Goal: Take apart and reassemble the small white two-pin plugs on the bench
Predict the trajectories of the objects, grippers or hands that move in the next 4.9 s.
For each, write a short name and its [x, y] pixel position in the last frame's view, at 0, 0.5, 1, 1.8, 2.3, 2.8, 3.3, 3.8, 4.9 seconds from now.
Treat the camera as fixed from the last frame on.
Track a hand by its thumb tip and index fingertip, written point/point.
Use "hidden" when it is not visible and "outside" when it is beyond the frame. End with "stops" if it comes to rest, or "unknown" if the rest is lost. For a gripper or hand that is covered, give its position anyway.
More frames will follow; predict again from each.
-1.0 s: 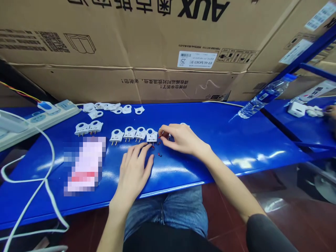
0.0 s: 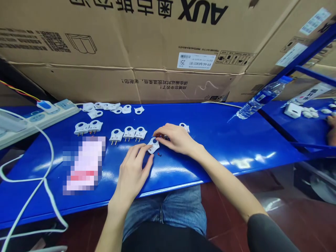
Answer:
white two-pin plug: [153, 145] [154, 149] [154, 148] [154, 146] [154, 146] [153, 144] [151, 137] [151, 135] [152, 132]
left hand: [152, 155]/[153, 146] [152, 154]/[150, 147] [152, 154]/[150, 148] [150, 153]/[149, 149] [146, 155]/[152, 152] [144, 154]/[150, 150] [148, 154]/[153, 141] [154, 154]/[155, 141] [142, 150]/[142, 139]
right hand: [158, 138]/[154, 137] [153, 144]/[151, 143] [156, 143]/[152, 142] [164, 137]/[160, 137] [169, 135]/[165, 136] [170, 139]/[168, 140] [168, 140]/[168, 138] [166, 141]/[167, 138] [160, 152]/[161, 149]

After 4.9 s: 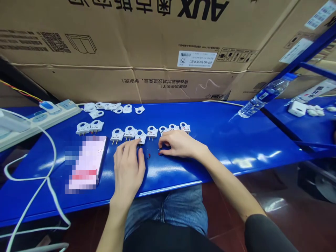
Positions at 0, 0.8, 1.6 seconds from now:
white two-pin plug: [141, 137] [142, 145] [152, 150]
left hand: [142, 150]/[142, 139] [143, 151]/[137, 144] [152, 156]/[146, 143]
right hand: [160, 152]/[162, 149] [159, 144]/[160, 145] [156, 145]/[155, 146]

